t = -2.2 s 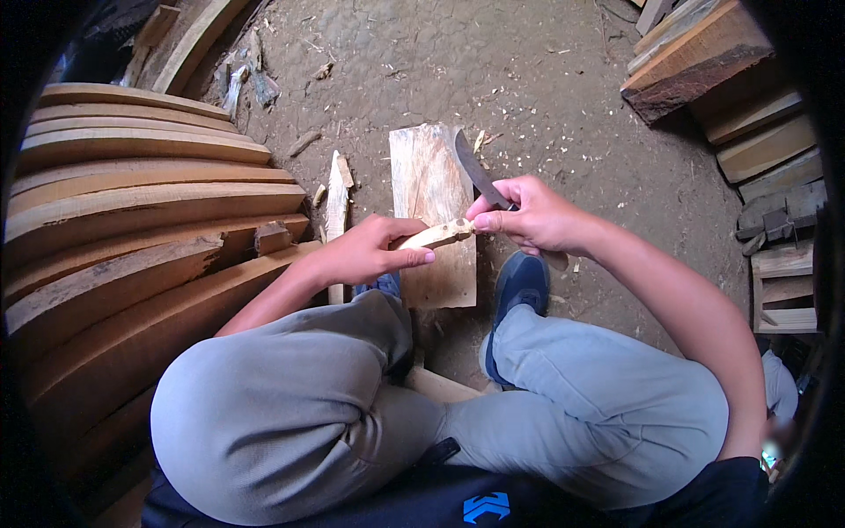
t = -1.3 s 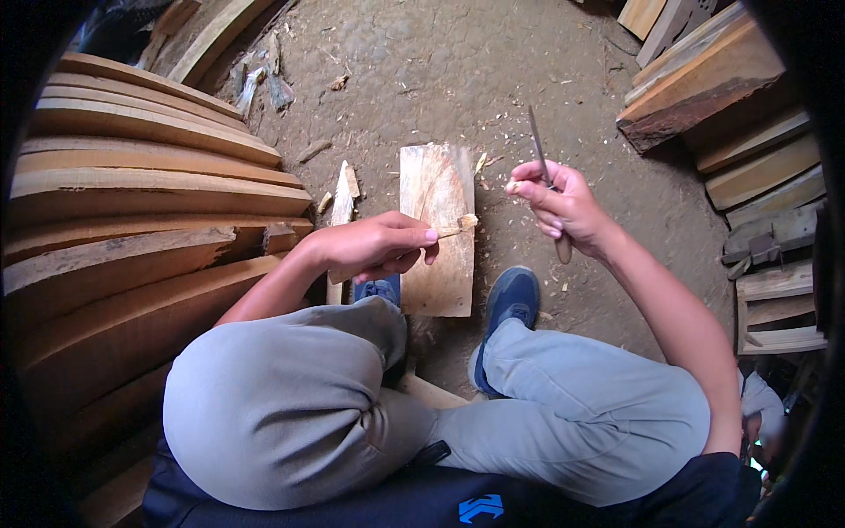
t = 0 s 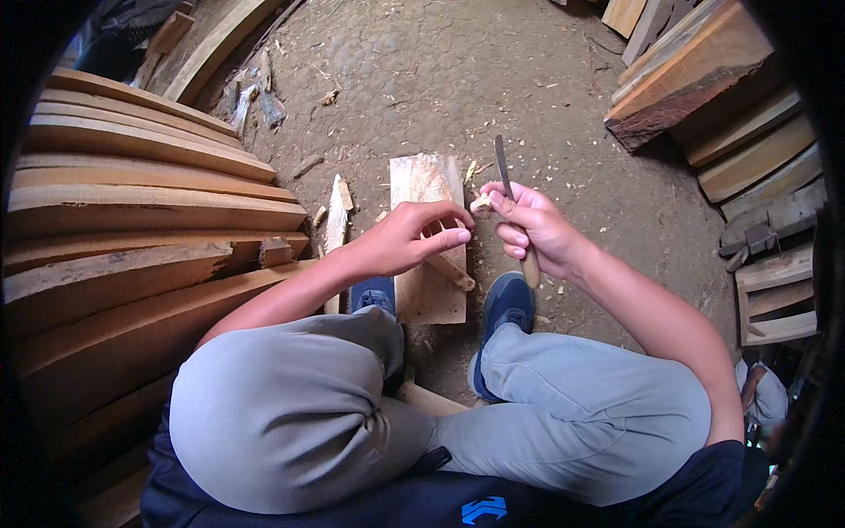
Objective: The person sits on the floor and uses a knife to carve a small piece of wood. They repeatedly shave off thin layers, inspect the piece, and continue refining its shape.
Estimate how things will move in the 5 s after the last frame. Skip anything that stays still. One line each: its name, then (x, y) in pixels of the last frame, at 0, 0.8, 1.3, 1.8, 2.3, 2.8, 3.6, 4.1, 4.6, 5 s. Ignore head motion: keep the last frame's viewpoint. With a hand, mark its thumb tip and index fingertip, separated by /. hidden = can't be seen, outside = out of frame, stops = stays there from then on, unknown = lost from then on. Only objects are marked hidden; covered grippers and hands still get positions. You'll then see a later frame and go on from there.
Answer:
curved knife with wooden handle: (510, 198) (505, 195) (498, 214) (477, 225) (482, 227) (490, 228) (462, 231) (457, 221) (456, 221) (451, 216)
flat pale wooden stick: (444, 267) (444, 267) (444, 267) (439, 241) (439, 256) (433, 263) (426, 265) stops
small pale wood piece: (481, 202) (466, 204) (458, 217) (430, 223) (429, 238) (431, 221) (434, 215) (433, 212) stops
left hand: (468, 239)/(467, 230) (460, 207)/(457, 205) (455, 222)/(452, 216) (426, 224)/(419, 217) (428, 242)/(413, 239) (427, 226)/(414, 224) (430, 217)/(422, 214) stops
right hand: (493, 192)/(482, 195) (481, 197)/(472, 195) (470, 216)/(471, 219) (494, 233)/(490, 229) (474, 266)/(481, 241) (479, 264)/(486, 244) (484, 250)/(485, 242) (494, 248)/(485, 233) (484, 253)/(479, 242) (483, 265)/(479, 257)

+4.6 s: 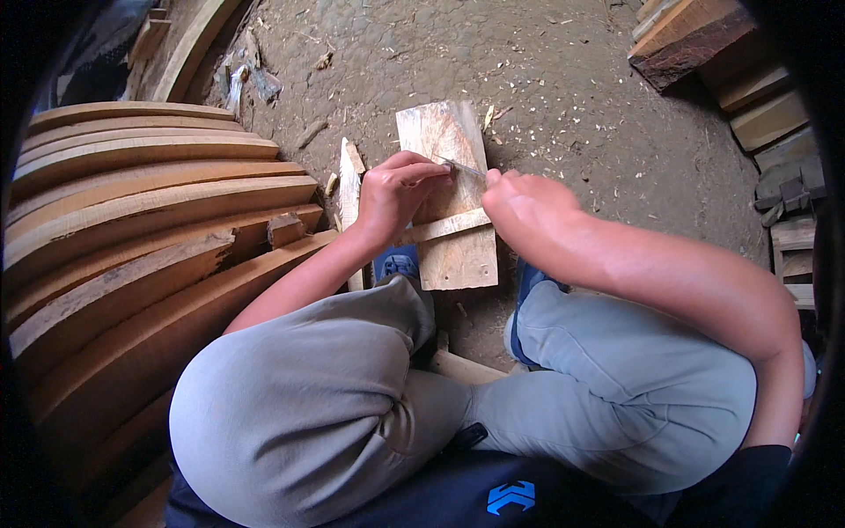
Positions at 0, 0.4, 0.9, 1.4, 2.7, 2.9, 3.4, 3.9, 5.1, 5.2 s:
right hand: (511, 207)/(504, 195) (511, 220)/(506, 211) (509, 188)/(508, 186) (519, 202)/(513, 200) (516, 195)/(512, 196) (516, 193)/(513, 192) (516, 208)/(516, 209) (523, 201)/(519, 201) stops

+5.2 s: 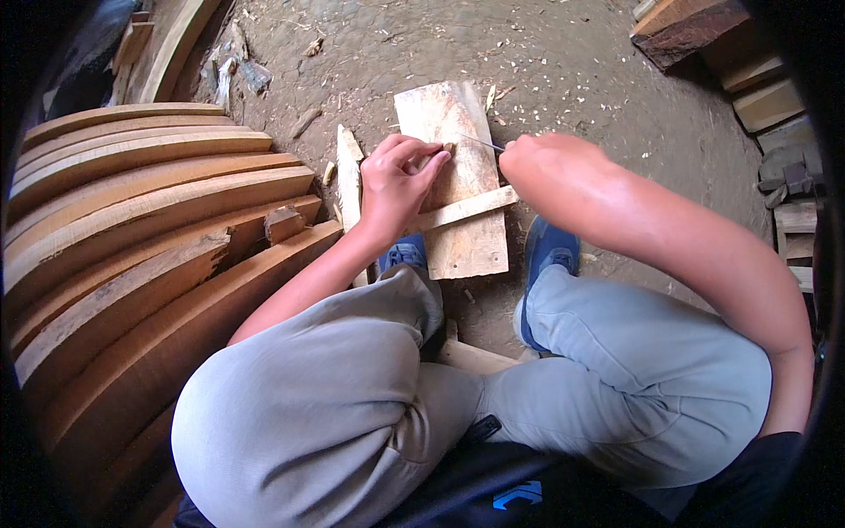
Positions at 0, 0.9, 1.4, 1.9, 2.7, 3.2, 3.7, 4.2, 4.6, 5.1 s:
curved knife with wooden handle: (490, 145) (473, 157) (468, 152) (468, 143) (497, 151) (481, 151) stops
left hand: (445, 155)/(438, 147) (452, 151)/(446, 148) (443, 155)/(438, 147) (442, 153)/(434, 149) (446, 157)/(437, 151) (439, 142)/(431, 141) (444, 151)/(432, 143) (450, 155)/(440, 156) (442, 151)/(430, 158) (450, 155)/(434, 166)
right hand: (539, 182)/(531, 180) (514, 210)/(507, 207) (528, 202)/(518, 198) (527, 186)/(518, 184) (549, 189)/(536, 185) (533, 191)/(521, 186) (521, 191)/(513, 186) (526, 194)/(524, 196) (522, 195)/(520, 194) (527, 200)/(516, 193)

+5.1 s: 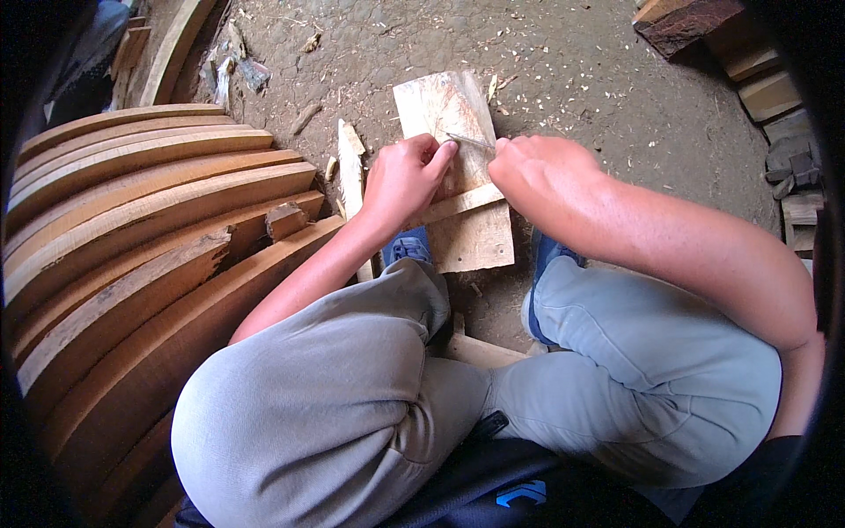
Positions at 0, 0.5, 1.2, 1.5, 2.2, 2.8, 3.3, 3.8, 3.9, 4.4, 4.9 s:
curved knife with wooden handle: (479, 145) (479, 145) (475, 140) (472, 137) (479, 142) (476, 143) (482, 138) (479, 144) (476, 143) (463, 134) (479, 142)
right hand: (531, 191)/(520, 184) (531, 188)/(520, 183) (529, 208)/(513, 184) (538, 194)/(526, 188) (540, 210)/(521, 187) (543, 216)/(526, 199) (538, 186)/(529, 183) (537, 200)/(522, 189) (537, 193)/(529, 191) (531, 219)/(509, 188) (541, 188)/(526, 183)

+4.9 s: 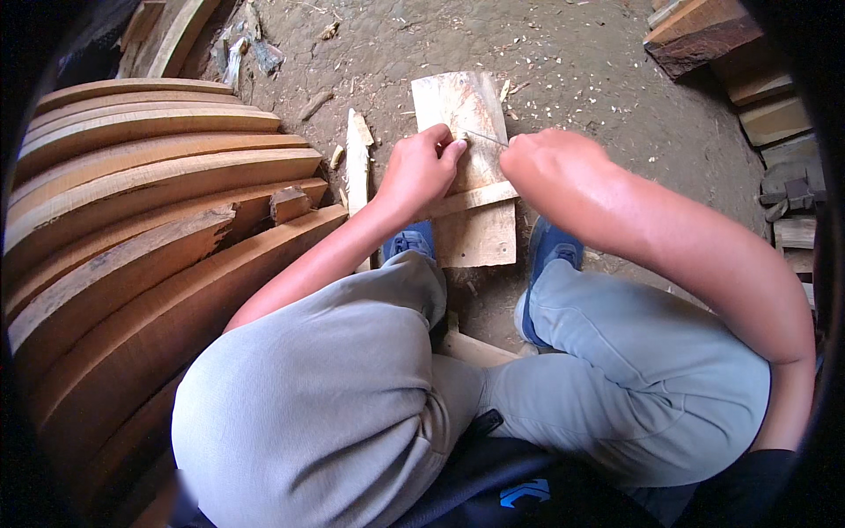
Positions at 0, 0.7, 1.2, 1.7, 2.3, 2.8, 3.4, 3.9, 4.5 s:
left hand: (461, 143)/(448, 148) (464, 140)/(448, 146) (471, 148)/(455, 154) (467, 141)/(449, 146) (468, 145)/(450, 149) (465, 139)/(448, 144) (456, 139)/(448, 130) (458, 145)/(452, 133) (459, 147)/(450, 144)
right hand: (550, 190)/(535, 184) (542, 204)/(527, 186) (551, 192)/(535, 183) (535, 190)/(526, 182) (548, 171)/(543, 175) (542, 192)/(531, 183) (557, 168)/(549, 170) (559, 177)/(546, 177) (547, 183)/(536, 183)

